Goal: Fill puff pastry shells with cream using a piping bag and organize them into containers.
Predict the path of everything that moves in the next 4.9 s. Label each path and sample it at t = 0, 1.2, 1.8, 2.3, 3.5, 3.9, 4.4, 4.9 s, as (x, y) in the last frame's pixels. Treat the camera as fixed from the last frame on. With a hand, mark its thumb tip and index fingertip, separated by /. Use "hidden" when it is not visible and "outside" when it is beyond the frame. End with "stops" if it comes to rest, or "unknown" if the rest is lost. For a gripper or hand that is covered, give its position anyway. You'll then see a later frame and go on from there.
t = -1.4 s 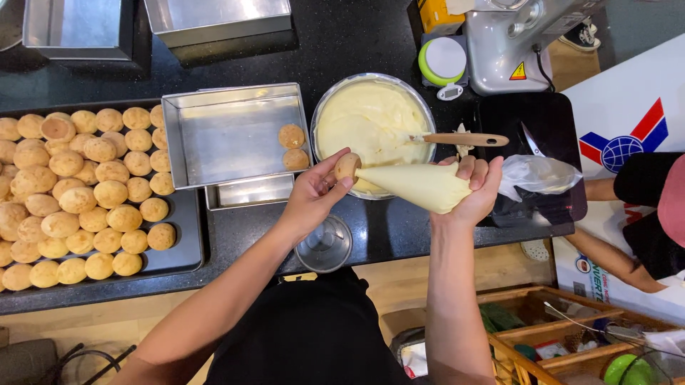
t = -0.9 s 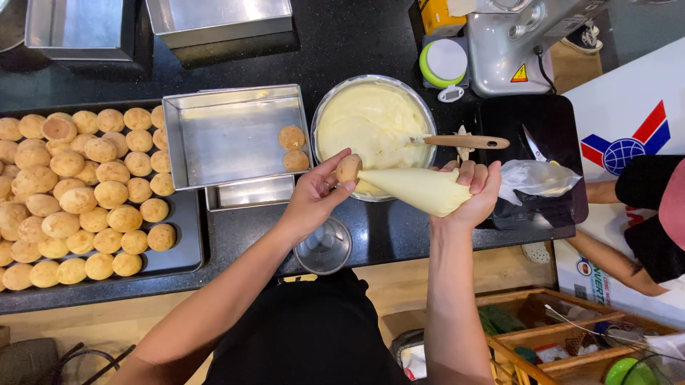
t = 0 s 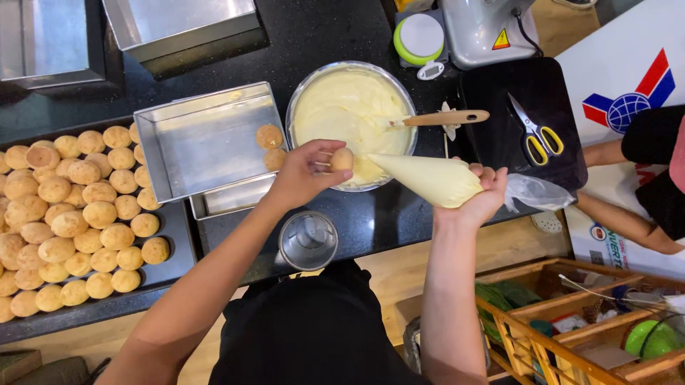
cream-filled piping bag: (441, 180) (463, 170) (465, 157) (437, 156) (413, 191) (416, 185) (414, 183) (422, 178)
round golden pastry puff: (341, 160) (272, 111) stops
round golden pastry puff: (100, 214) (100, 214) (100, 214) (90, 249) (312, 187) (319, 181) (323, 177) (329, 169)
left hand: (349, 176)/(347, 147) (264, 109)/(241, 105) (138, 204)/(123, 195) (137, 206)/(134, 209) (322, 199)/(315, 166) (327, 194)/(319, 162) (330, 190)/(325, 160) (335, 188)/(327, 153)
right hand: (506, 171)/(484, 185) (525, 160)/(507, 175) (518, 155)/(504, 156) (495, 143)/(482, 163) (484, 148)/(462, 189) (484, 146)/(461, 183) (480, 141)/(460, 180) (485, 148)/(464, 178)

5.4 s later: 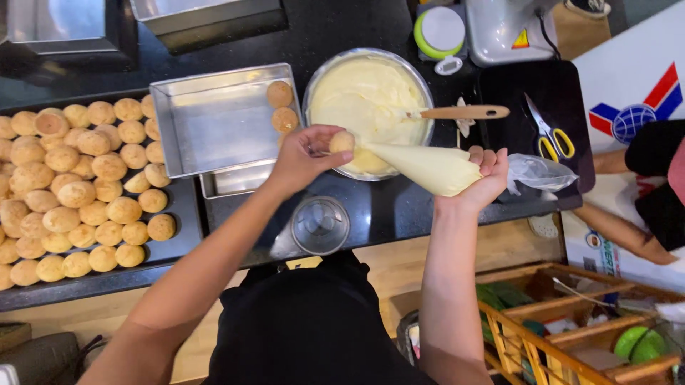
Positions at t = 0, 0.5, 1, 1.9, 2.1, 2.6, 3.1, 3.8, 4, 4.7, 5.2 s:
cream-filled piping bag: (441, 169) (458, 177) (458, 167) (467, 154) (465, 151) (453, 150) (421, 162) (433, 173) stops
round golden pastry puff: (341, 143) (354, 170) (263, 140) (268, 147) stops
round golden pastry puff: (157, 174) (157, 174) (157, 174) hidden hidden (160, 217) (296, 161) (341, 156) (344, 158) (349, 157) (352, 158)
left hand: (348, 158)/(344, 135) (346, 183)/(355, 164) (266, 134)/(253, 133) (168, 205)/(150, 195) (174, 208)/(151, 198) (178, 207)/(171, 204) (276, 168)/(278, 159) (340, 172)/(337, 140) (346, 174)/(344, 143) (353, 173)/(350, 144) (354, 173)/(351, 145)
right hand: (504, 152)/(485, 172) (523, 169)/(505, 187) (524, 158)/(507, 175) (522, 147)/(513, 167) (518, 146)/(507, 164) (505, 143)/(490, 146) (482, 138)/(469, 141) (519, 136)/(486, 174) (515, 131)/(486, 171) (515, 135)/(486, 170) (509, 134)/(483, 170)

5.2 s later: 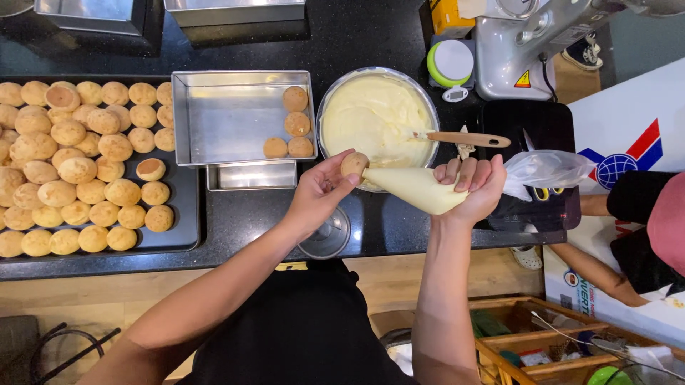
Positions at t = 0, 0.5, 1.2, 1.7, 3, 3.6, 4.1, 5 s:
cream-filled piping bag: (430, 187) (437, 191) (462, 203) (473, 203) (433, 121) (433, 143) (411, 139) (453, 189)
round golden pastry puff: (354, 165) (360, 165) (378, 180) (295, 117) (265, 124) stops
left hand: (355, 178)/(355, 152) (364, 183)/(361, 147) (371, 189)/(386, 170) (307, 132)/(296, 110) (464, 82)/(467, 139) (447, 124)/(448, 95) (406, 163)/(416, 132) (173, 136)/(165, 122)
right hand: (503, 158)/(476, 189) (501, 173)/(480, 193) (524, 209)/(508, 220) (533, 208)/(516, 220) (426, 125)/(424, 105) (440, 127)/(418, 125) (448, 116)/(422, 110) (522, 201)/(492, 194)

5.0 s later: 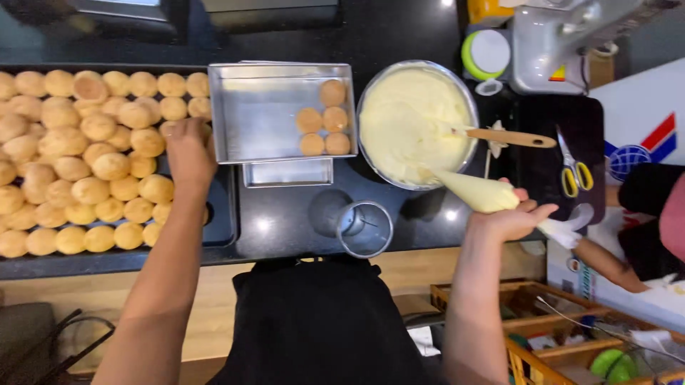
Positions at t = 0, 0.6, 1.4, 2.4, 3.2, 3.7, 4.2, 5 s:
cream-filled piping bag: (485, 194) (498, 198) (426, 160) (442, 184) (443, 186) (453, 189) (486, 203) (483, 193)
round golden pastry puff: (200, 143) (179, 138) (318, 195) (389, 180) (397, 185) (418, 181) (437, 189) (301, 106)
left hand: (209, 134)/(201, 121) (186, 134)/(179, 132) (300, 175)/(300, 149) (375, 182)/(370, 154) (380, 184)/(376, 156) (396, 184)/(394, 153) (407, 194)/(419, 169) (305, 109)/(287, 94)
right hand: (557, 211)/(526, 201) (570, 221)/(536, 208) (497, 152)/(467, 154) (527, 167)/(490, 190) (524, 168)/(491, 192) (519, 182)/(497, 200) (550, 214)/(526, 224) (547, 198)/(525, 203)

